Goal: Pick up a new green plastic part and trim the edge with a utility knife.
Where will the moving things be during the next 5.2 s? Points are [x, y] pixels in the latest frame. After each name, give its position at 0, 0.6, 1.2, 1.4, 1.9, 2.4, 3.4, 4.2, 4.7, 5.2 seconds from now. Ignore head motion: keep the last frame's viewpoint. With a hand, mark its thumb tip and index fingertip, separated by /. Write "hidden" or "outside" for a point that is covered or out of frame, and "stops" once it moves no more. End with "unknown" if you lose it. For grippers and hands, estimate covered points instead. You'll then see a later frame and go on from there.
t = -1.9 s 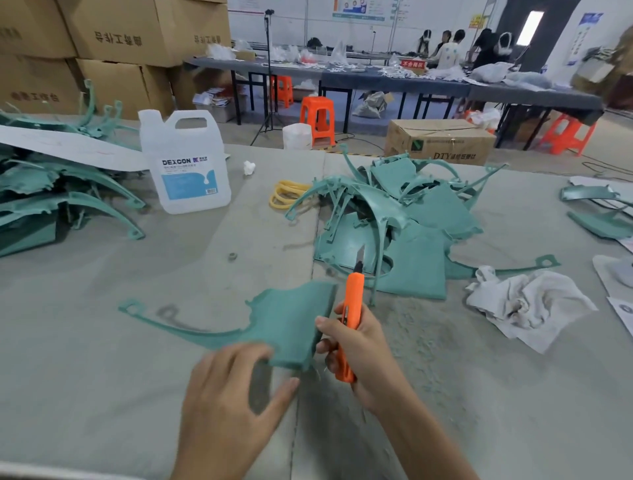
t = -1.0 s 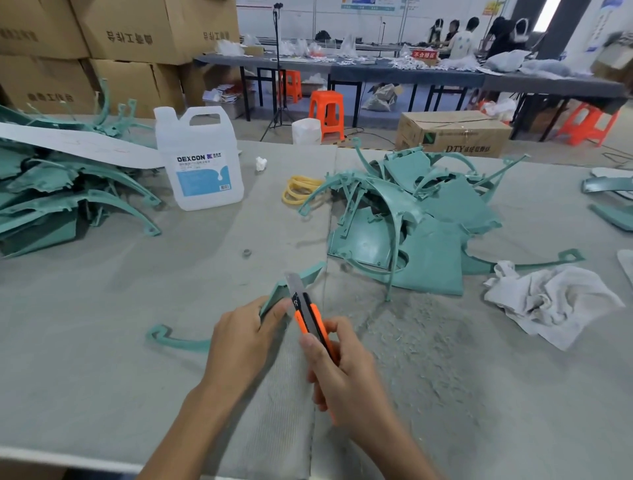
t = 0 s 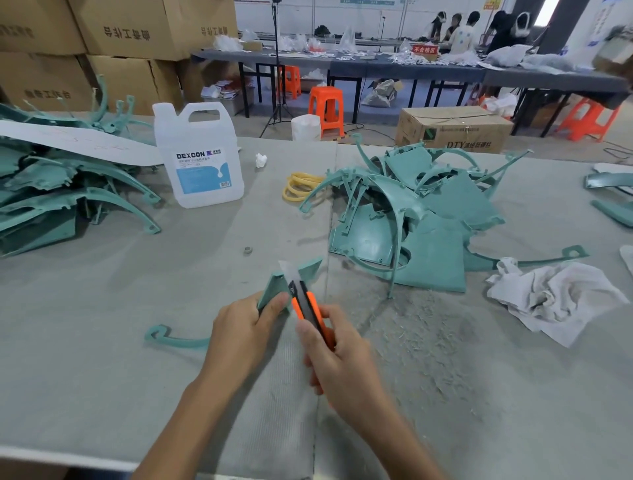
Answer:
green plastic part: [275, 289] [282, 292] [281, 333] [267, 326] [260, 314] [256, 308] [292, 287] [280, 306] [302, 319] [275, 347]
orange utility knife: [311, 313] [345, 301] [349, 318] [323, 345] [316, 344] [303, 347] [340, 290] [322, 307] [334, 292] [330, 320]
left hand: [284, 292]/[271, 322] [284, 298]/[275, 326] [256, 378]/[253, 324] [290, 361]/[258, 308] [258, 342]/[247, 300] [257, 337]/[246, 297] [278, 322]/[283, 275] [281, 326]/[277, 292] [293, 345]/[303, 310] [240, 340]/[245, 313]
right hand: [301, 324]/[300, 317] [336, 288]/[340, 303] [319, 317]/[331, 316] [286, 339]/[304, 342] [315, 341]/[315, 360] [299, 349]/[313, 362] [333, 285]/[338, 309] [316, 306]/[321, 323] [325, 262]/[326, 294] [303, 321]/[318, 324]

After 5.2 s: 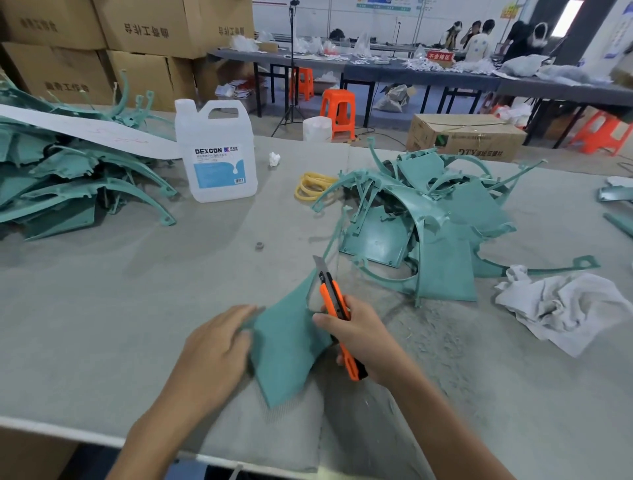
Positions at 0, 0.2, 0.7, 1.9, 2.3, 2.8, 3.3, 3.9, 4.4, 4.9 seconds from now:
green plastic part: [285, 339] [297, 333] [295, 334] [295, 333] [294, 332] [293, 330] [294, 331] [294, 332] [294, 345] [293, 337]
orange utility knife: [339, 317] [350, 312] [372, 348] [368, 332] [368, 330] [368, 329] [372, 345] [374, 345] [374, 334] [365, 341]
left hand: [252, 331]/[257, 305] [317, 358]/[289, 306] [313, 358]/[286, 307] [314, 359]/[286, 307] [313, 358]/[287, 306] [313, 356]/[286, 305] [313, 355]/[286, 304] [314, 357]/[286, 306] [312, 383]/[288, 317] [295, 377]/[289, 321]
right hand: [313, 316]/[327, 320] [330, 310]/[340, 320] [360, 348]/[373, 350] [359, 335]/[369, 334] [354, 331]/[369, 335] [357, 333]/[372, 333] [359, 349]/[370, 344] [363, 351]/[373, 343] [362, 339]/[374, 343] [352, 346]/[354, 341]

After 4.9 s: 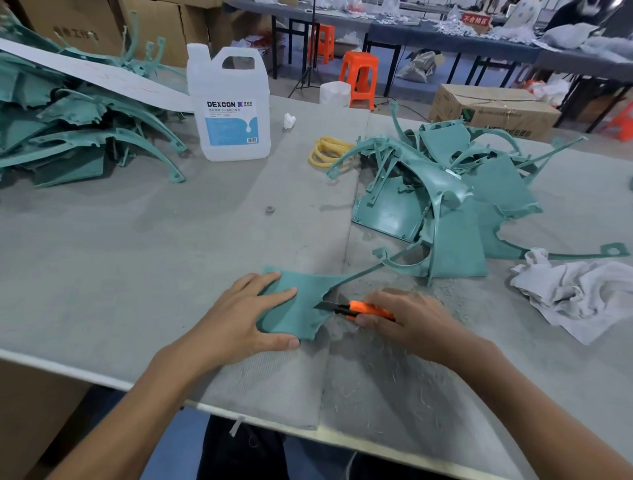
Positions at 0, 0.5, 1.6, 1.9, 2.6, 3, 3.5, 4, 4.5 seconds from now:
green plastic part: [300, 303] [299, 305] [305, 308] [305, 312] [299, 313] [299, 320] [304, 324] [304, 338] [304, 341]
orange utility knife: [372, 312] [369, 308] [367, 303] [371, 301] [387, 276] [389, 265] [344, 304] [364, 267] [333, 311]
left hand: [299, 341]/[296, 287] [297, 342]/[296, 290] [324, 346]/[301, 299] [324, 349]/[296, 304] [327, 340]/[295, 279] [327, 347]/[295, 287] [331, 348]/[291, 313] [331, 368]/[289, 323] [327, 370]/[289, 327]
right hand: [359, 315]/[361, 311] [358, 310]/[366, 306] [356, 302]/[370, 303] [360, 302]/[373, 305] [378, 277]/[382, 248] [382, 264]/[383, 247] [335, 301]/[335, 294] [359, 263]/[366, 260] [324, 310]/[332, 308]

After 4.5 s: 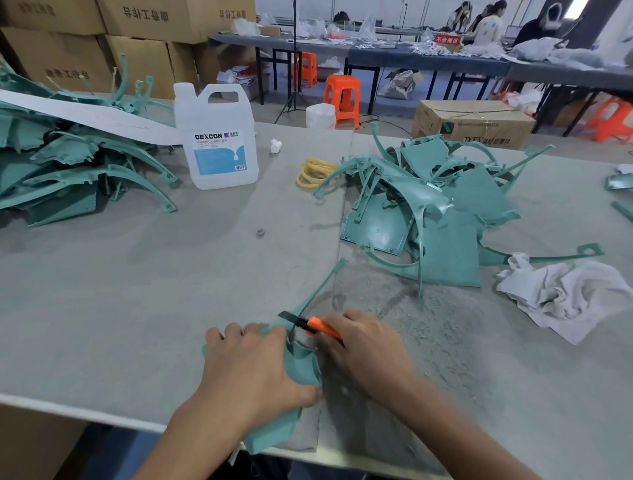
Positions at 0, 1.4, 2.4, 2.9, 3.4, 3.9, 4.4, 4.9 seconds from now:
green plastic part: [299, 361] [258, 355] [209, 252] [225, 246] stops
orange utility knife: [326, 330] [334, 287] [378, 296] [364, 307] [373, 299] [358, 306] [363, 327] [361, 330]
left hand: [323, 389]/[283, 349] [268, 396]/[278, 320] [274, 295]/[275, 284] [281, 296]/[275, 300] [281, 296]/[274, 300] [284, 297]/[275, 302] [289, 298]/[279, 303] [291, 299]/[281, 304]
right hand: [317, 329]/[325, 326] [328, 268]/[343, 279] [364, 291]/[367, 296] [354, 303]/[363, 315] [365, 295]/[370, 297] [349, 301]/[357, 306] [358, 311]/[355, 307] [357, 314]/[353, 316]

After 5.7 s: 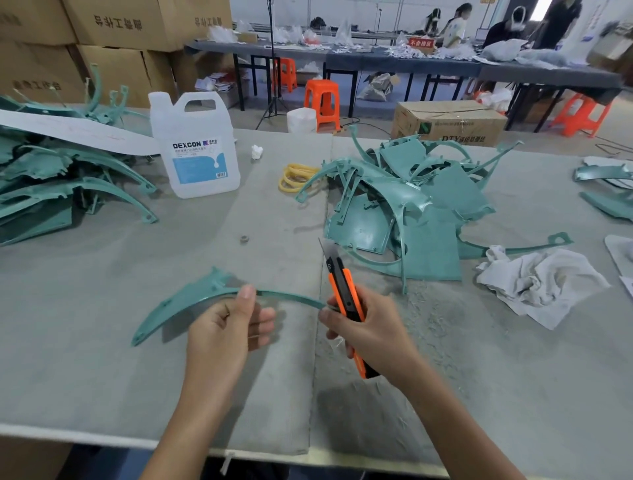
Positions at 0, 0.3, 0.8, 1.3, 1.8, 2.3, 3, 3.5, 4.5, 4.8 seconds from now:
green plastic part: [198, 295] [220, 288] [234, 325] [235, 328] [232, 320] [229, 304] [249, 328] [246, 316] [246, 316] [248, 310]
orange utility knife: [349, 307] [373, 316] [362, 303] [310, 319] [359, 307] [352, 298] [368, 302] [347, 303] [300, 326] [336, 280]
left hand: [252, 289]/[264, 308] [204, 305]/[134, 271] [229, 348]/[235, 317] [232, 347]/[237, 308] [229, 337]/[233, 302] [225, 316]/[230, 289] [217, 386]/[231, 324] [244, 340]/[238, 311] [231, 345]/[233, 304] [230, 341]/[231, 302]
right hand: [321, 310]/[329, 308] [342, 312]/[347, 313] [350, 292]/[353, 307] [297, 309]/[296, 316] [351, 290]/[352, 303] [344, 288]/[347, 283] [352, 286]/[342, 280] [333, 290]/[325, 268] [292, 331]/[278, 302] [329, 281]/[322, 259]

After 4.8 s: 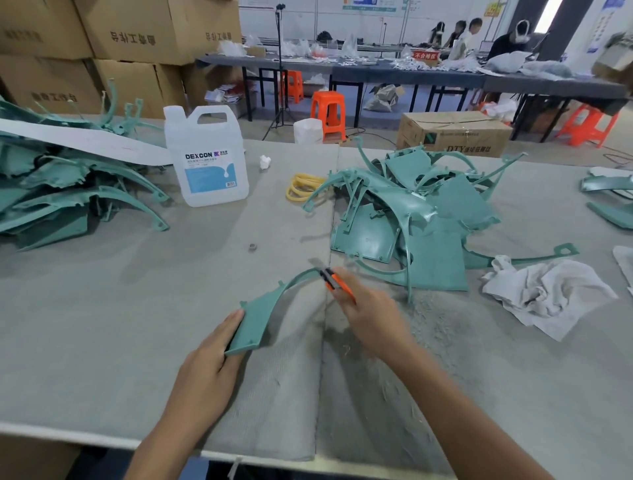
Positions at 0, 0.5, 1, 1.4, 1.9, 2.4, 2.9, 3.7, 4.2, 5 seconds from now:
green plastic part: [256, 317] [255, 315] [254, 318] [254, 317] [256, 318] [244, 311] [254, 313] [257, 317] [256, 318] [237, 313]
orange utility knife: [343, 288] [302, 353] [317, 297] [304, 335] [347, 271] [282, 317] [312, 295] [419, 354] stops
white cloth rag: [548, 293] [548, 293] [548, 293] [548, 293] [548, 293] [548, 293] [548, 293] [548, 293] [531, 289] [449, 290]
left hand: [238, 347]/[240, 308] [239, 343]/[240, 307] [235, 345]/[239, 307] [238, 346]/[239, 308] [239, 346]/[239, 309] [237, 324]/[244, 306] [243, 334]/[242, 304] [245, 344]/[242, 309] [248, 347]/[244, 313] [210, 308]/[238, 297]
right hand: [336, 288]/[329, 267] [296, 358]/[285, 329] [309, 297]/[302, 283] [302, 335]/[289, 327] [345, 272]/[335, 262] [279, 321]/[270, 293] [306, 297]/[301, 275] [400, 329]/[398, 322] [512, 284]/[538, 290] [457, 278]/[448, 280]

